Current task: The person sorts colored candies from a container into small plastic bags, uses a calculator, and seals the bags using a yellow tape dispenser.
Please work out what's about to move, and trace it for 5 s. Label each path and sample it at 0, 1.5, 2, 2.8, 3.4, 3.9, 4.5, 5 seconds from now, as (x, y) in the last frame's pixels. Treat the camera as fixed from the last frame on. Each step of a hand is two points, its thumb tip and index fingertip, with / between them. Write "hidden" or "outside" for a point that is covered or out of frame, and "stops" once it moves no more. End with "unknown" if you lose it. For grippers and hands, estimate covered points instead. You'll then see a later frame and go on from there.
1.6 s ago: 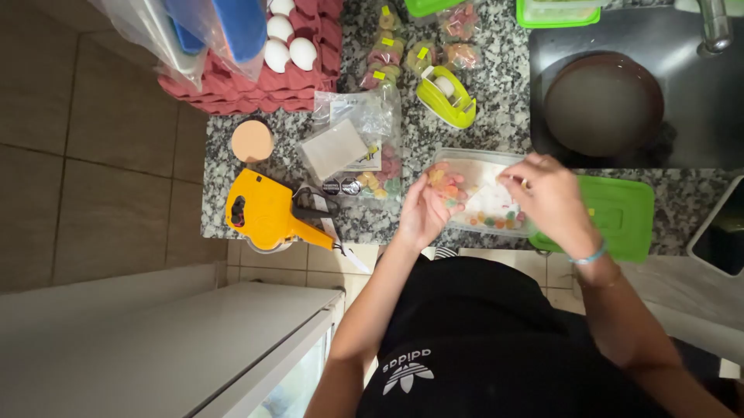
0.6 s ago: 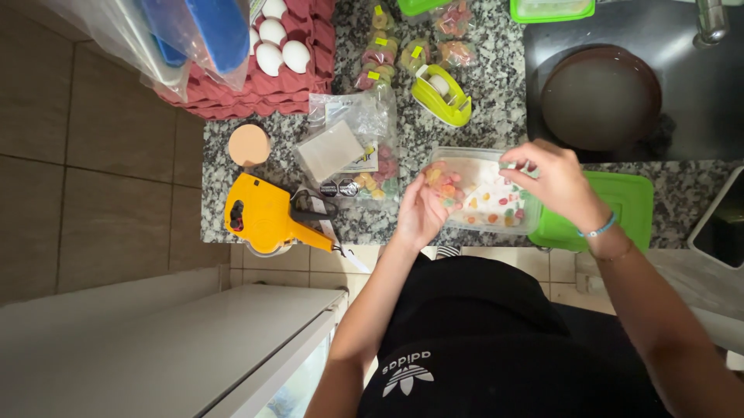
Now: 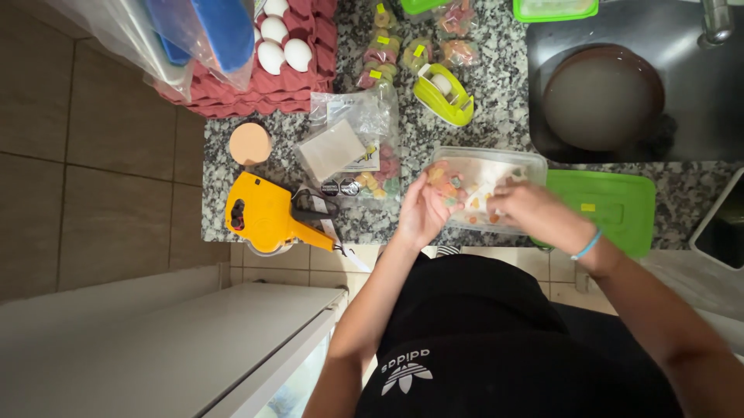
green gummy candy: hidden hidden hidden hidden (477, 196) (466, 184) (484, 179) hidden
left hand: (424, 173)/(446, 163) (424, 174)/(445, 163) (426, 173)/(446, 164) (426, 172)/(446, 162) (430, 174)/(448, 162) (428, 175)/(444, 161) (438, 192)/(444, 159) (449, 184)/(441, 156)
right hand: (499, 224)/(493, 219) (507, 214)/(516, 206) (511, 176)/(517, 171) (520, 200)/(525, 192) (478, 200)/(468, 194) (471, 188)/(469, 184) (485, 186)/(481, 170) (481, 206)/(483, 161)

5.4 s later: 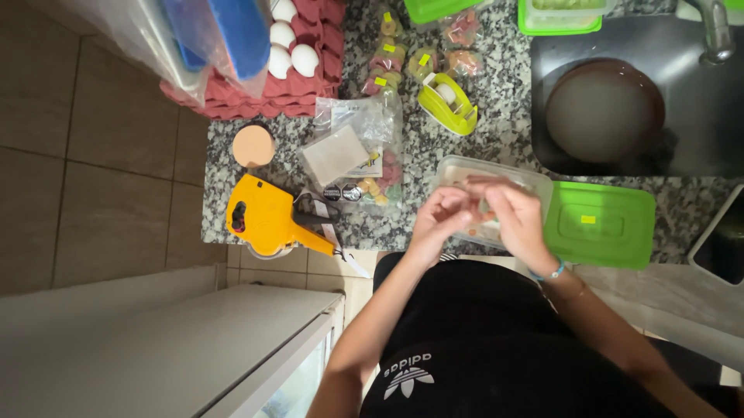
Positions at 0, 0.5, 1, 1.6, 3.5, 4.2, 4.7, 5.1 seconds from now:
small clear bag of colored candies: (474, 207) (464, 203) (509, 284) outside outside outside outside outside
left hand: (473, 213)/(467, 192) (443, 189)/(467, 191) (526, 268)/(527, 289) outside outside outside outside outside
right hand: (481, 189)/(465, 188) (504, 203)/(540, 174) (524, 292)/(551, 259) outside unknown

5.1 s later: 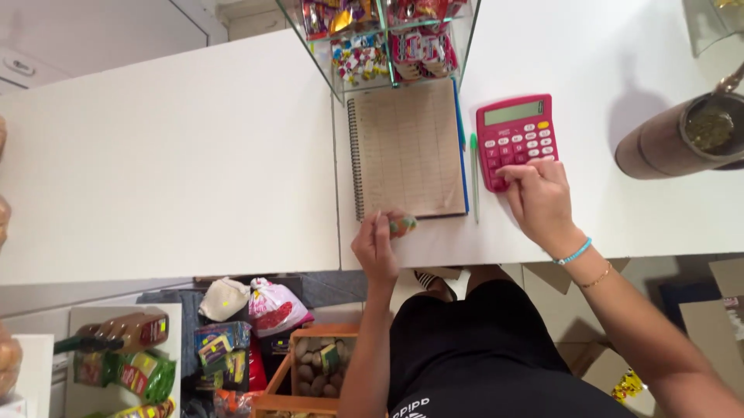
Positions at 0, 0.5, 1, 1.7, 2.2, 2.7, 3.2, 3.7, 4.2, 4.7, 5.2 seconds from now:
brown mate cup with metal straw: (680, 137) (680, 137) (680, 137) (680, 137) (680, 137) (677, 131) (669, 126) (674, 124) stops
right hand: (511, 179)/(505, 173) (519, 161)/(513, 156) (557, 155)/(552, 148) (506, 164)/(502, 161) (552, 174)/(545, 174) (644, 114)/outside (665, 141)/(716, 79) (515, 151)/(542, 122) (491, 202)/(504, 172) (494, 188)/(513, 153) (529, 179)/(551, 149)

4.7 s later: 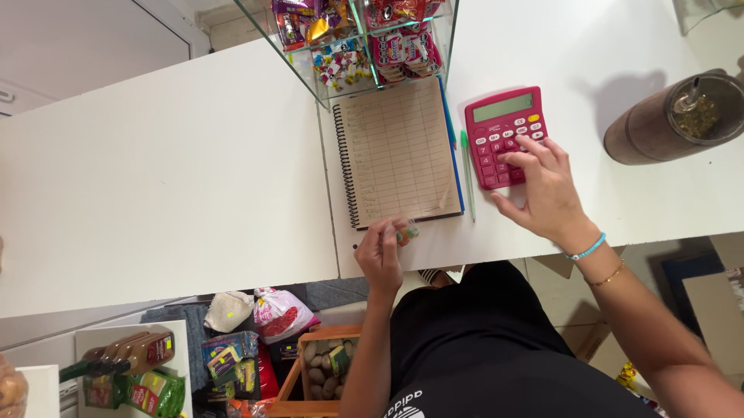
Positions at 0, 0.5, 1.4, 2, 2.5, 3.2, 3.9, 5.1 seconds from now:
small clear bag of colored candies: (406, 235) (406, 233) (405, 235) (407, 235) (407, 235) (398, 229) (388, 227) (386, 227)
brown mate cup with metal straw: (672, 120) (672, 120) (672, 120) (672, 120) (672, 120) (666, 116) outside outside
left hand: (388, 226)/(400, 222) (387, 230)/(398, 222) (388, 226)/(400, 223) (389, 227)/(401, 224) (387, 231)/(399, 224) (379, 227)/(388, 218) (367, 224)/(375, 218) (366, 226)/(375, 221)
right hand: (493, 196)/(509, 159) (528, 184)/(548, 153) (481, 198)/(495, 162) (510, 209)/(523, 177) (620, 171)/(696, 167) (626, 139)/(729, 79) outside outside

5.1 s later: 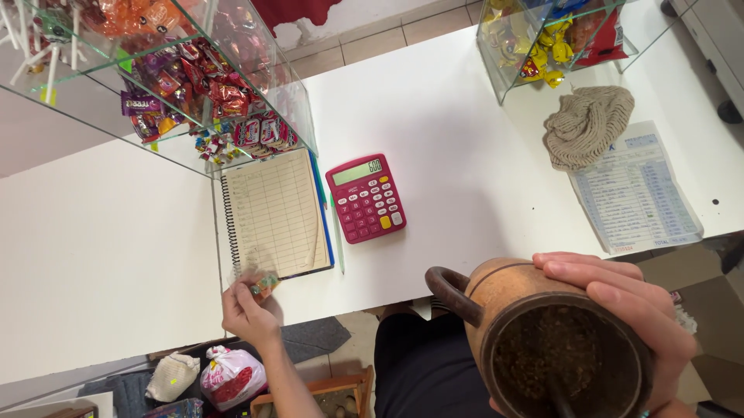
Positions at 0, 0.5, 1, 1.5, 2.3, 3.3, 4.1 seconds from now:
small clear bag of colored candies: (263, 284) (263, 284) (262, 283) (261, 285) (263, 286) (273, 286) (349, 369)
brown mate cup with metal straw: (555, 341) (552, 342) (557, 354) (563, 368) (580, 293) (574, 186) (574, 177)
pink calculator: (366, 199) (366, 199) (366, 199) (366, 199) (366, 199) (366, 199) (432, 263)
left hand: (241, 286)/(251, 279) (241, 286)/(249, 278) (241, 287)/(250, 280) (239, 287)/(249, 281) (241, 289)/(252, 284) (254, 286)/(266, 281) (336, 344)/(352, 355)
right hand: (542, 401)/(601, 289) (503, 402)/(599, 291) (523, 411)/(606, 305) outside/(612, 317) (529, 333)/(625, 242) (538, 196)/(623, 175) (470, 234)/(464, 234)

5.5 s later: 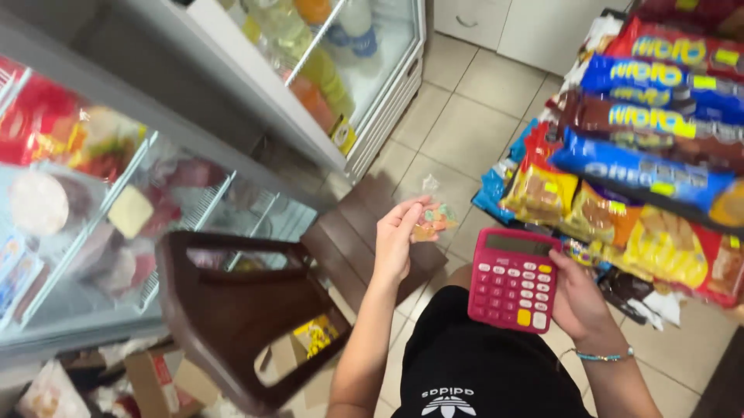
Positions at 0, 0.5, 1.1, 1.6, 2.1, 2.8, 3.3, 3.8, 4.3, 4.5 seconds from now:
small clear bag of colored candies: (432, 219) (449, 16) outside outside outside outside outside outside outside outside
pink calculator: (513, 280) (478, 134) outside outside outside outside stops
left hand: (420, 207)/(430, 201) outside/(448, 10) outside outside outside outside outside outside outside outside
right hand: (550, 251)/(528, 246) (498, 126)/(498, 123) outside outside outside outside outside outside outside outside

